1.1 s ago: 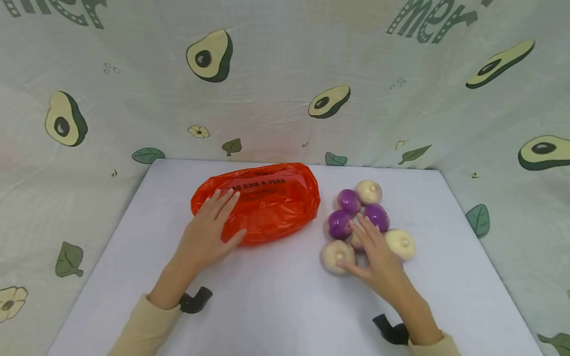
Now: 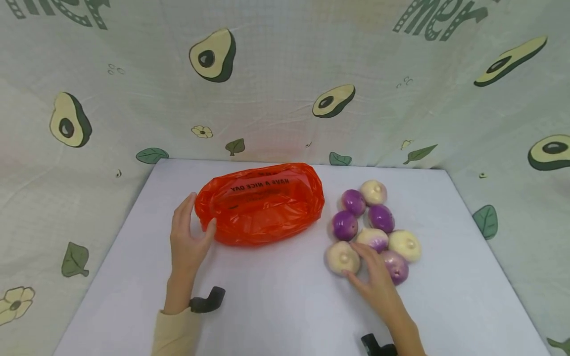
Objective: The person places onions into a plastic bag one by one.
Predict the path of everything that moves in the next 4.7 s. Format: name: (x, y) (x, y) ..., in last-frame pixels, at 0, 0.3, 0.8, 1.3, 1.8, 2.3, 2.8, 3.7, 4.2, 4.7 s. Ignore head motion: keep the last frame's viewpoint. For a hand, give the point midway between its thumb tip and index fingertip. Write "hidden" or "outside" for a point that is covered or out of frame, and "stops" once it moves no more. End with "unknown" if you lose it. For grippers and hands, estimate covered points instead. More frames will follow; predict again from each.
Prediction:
white onion: (342, 258) (342, 258) (342, 258) (341, 257) (341, 257) (341, 257) (337, 252) (306, 226) (277, 217) (262, 214)
right hand: (353, 262) (352, 263) (349, 264) (348, 264) (348, 264) (347, 264) (343, 258) (312, 231) (281, 222) (263, 217)

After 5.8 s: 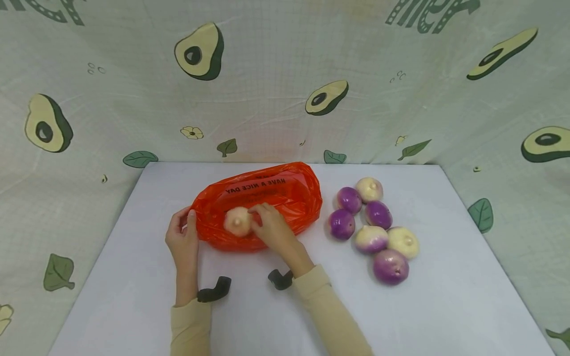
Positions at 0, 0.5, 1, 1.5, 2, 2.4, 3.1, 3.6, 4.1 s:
right hand: (249, 219) (260, 217) (282, 218) (308, 213) (326, 208) (338, 210) (340, 216) (339, 220) (339, 223)

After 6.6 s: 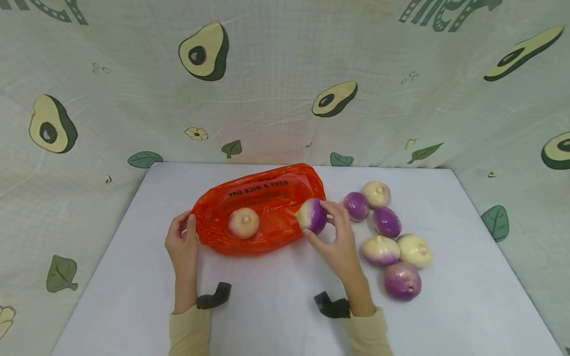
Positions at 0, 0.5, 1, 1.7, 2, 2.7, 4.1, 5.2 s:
small purple onion: (311, 216) (284, 214) (269, 215) (255, 218) (251, 221) (251, 231) stops
right hand: (314, 218) (282, 216) (264, 215) (249, 218) (244, 221) (245, 230) (313, 229) (390, 253)

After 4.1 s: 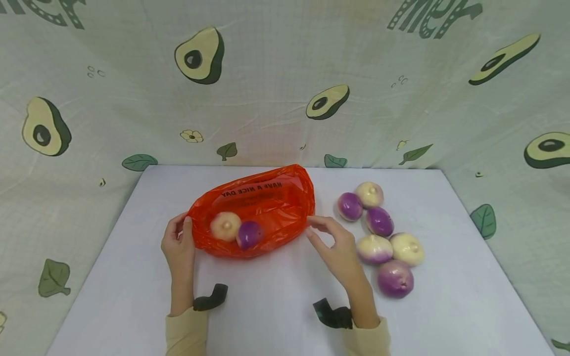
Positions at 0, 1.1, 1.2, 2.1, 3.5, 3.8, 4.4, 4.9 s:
large purple onion: (395, 279) (395, 279) (395, 279) (401, 284) (374, 277) (364, 275) (352, 270) (337, 247)
right hand: (308, 228) (383, 251) (388, 253) (407, 270) (376, 267) (366, 265) (355, 262) (342, 239)

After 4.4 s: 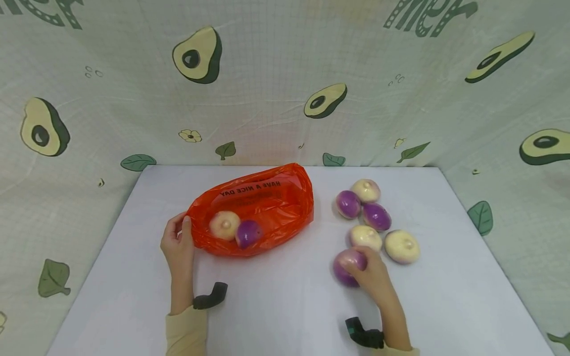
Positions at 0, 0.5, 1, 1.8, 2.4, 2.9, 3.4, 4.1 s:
large purple onion: (350, 267) (335, 244) (310, 225) (280, 214) (274, 213) (263, 209) (273, 214) (273, 214)
right hand: (353, 259) (341, 237) (314, 220) (283, 210) (273, 211) (264, 213) (267, 216) (317, 225)

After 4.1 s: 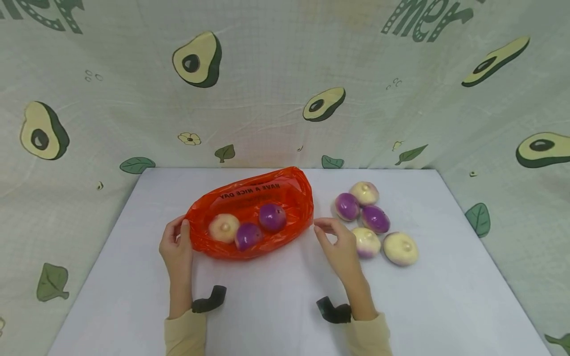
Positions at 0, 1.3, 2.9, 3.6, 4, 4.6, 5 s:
white and purple onion: (366, 242) (362, 243) (365, 238) (364, 237) (364, 237) (340, 248) (337, 249)
right hand: (317, 228) (374, 242) (370, 237) (370, 237) (369, 238) (346, 248) (343, 251)

